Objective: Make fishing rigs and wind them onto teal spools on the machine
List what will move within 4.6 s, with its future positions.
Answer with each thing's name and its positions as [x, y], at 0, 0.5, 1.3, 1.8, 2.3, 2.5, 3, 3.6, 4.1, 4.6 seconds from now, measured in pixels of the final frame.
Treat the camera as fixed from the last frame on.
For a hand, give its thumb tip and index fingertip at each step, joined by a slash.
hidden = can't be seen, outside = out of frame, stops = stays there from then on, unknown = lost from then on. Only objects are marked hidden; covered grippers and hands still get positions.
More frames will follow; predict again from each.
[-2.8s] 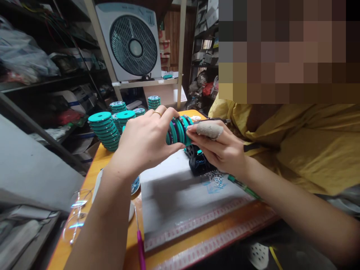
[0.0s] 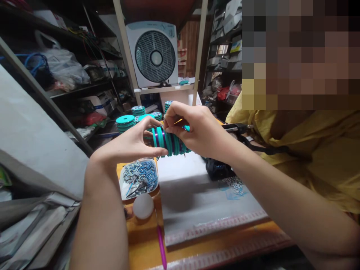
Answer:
stack of teal spools: hidden [171, 141] [176, 139] [186, 135] stops
right hand: [175, 126]/[171, 129] [174, 128]/[167, 136] [199, 150]/[183, 135] [252, 177]/[244, 171] [226, 180]/[222, 183] [226, 181]/[222, 183] [223, 181]/[217, 184] [210, 133]/[206, 135] [201, 128]/[197, 129] [203, 130]/[200, 134]

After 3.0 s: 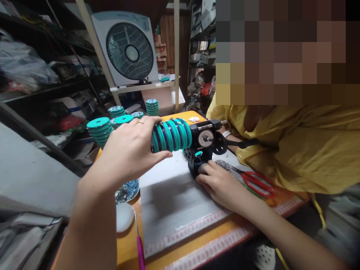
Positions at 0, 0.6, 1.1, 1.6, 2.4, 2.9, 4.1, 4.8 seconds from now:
stack of teal spools: [159, 137] [161, 137] [161, 138] [161, 137] [160, 138] [160, 136] [157, 140] [152, 141]
left hand: [168, 151]/[161, 121] [169, 150]/[160, 122] [168, 150]/[161, 126] [169, 150]/[159, 126] [168, 150]/[159, 128] [169, 149]/[158, 127] [150, 157]/[158, 125] [148, 146]/[148, 127]
right hand: [203, 179]/[198, 183] [178, 135]/[174, 138] [171, 130]/[166, 131] [173, 132]/[170, 136] [174, 134]/[170, 138] [178, 142]/[166, 136] [222, 186]/[221, 188] [209, 164]/[206, 164]

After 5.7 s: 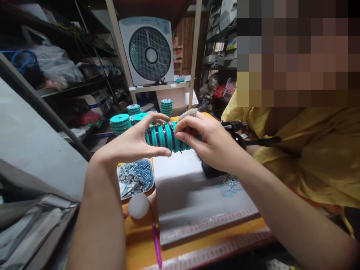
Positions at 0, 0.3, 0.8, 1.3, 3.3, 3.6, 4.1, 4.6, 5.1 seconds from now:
left hand: [173, 150]/[170, 123] [172, 152]/[170, 126] [173, 152]/[170, 127] [170, 152]/[170, 124] [149, 127]/[149, 128] [151, 127]/[150, 129] [146, 127]/[146, 128] [140, 138]/[138, 133] [134, 141]/[132, 137]
right hand: [178, 133]/[178, 138] [179, 136]/[178, 139] [177, 137]/[178, 138] [179, 140]/[184, 139] [235, 130]/[226, 127] [261, 134]/[251, 130] [246, 159]/[238, 156] [257, 154]/[250, 141] [235, 158]/[229, 147]

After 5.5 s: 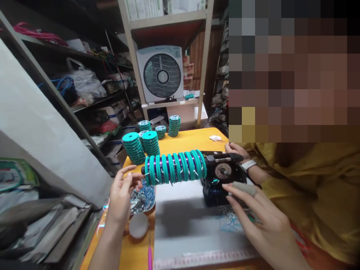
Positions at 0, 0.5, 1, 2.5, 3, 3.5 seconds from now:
stack of teal spools: [172, 168] [172, 168] [172, 168] [171, 168] [158, 169] [75, 184]
black spindle nut: [143, 171] [138, 176] hidden [173, 234] stops
left hand: [135, 171]/[135, 167] [139, 175]/[137, 169] [174, 254]/[195, 230] [144, 184]/[140, 171] [155, 192]/[134, 169] [62, 202]/[41, 176]
right hand: [231, 199]/[225, 187] [228, 201]/[221, 190] [214, 179]/[203, 162] [204, 175]/[188, 145] [180, 180]/[164, 150] [91, 210]/[96, 166]

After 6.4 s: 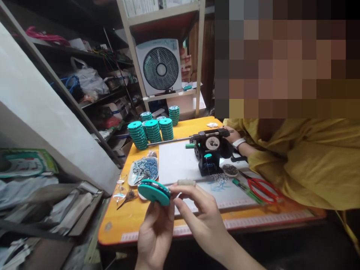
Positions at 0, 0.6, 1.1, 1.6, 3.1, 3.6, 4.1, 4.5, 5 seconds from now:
single teal spool: [154, 192] [155, 200] [156, 206] [171, 215] hidden hidden [198, 260] [165, 263] outside

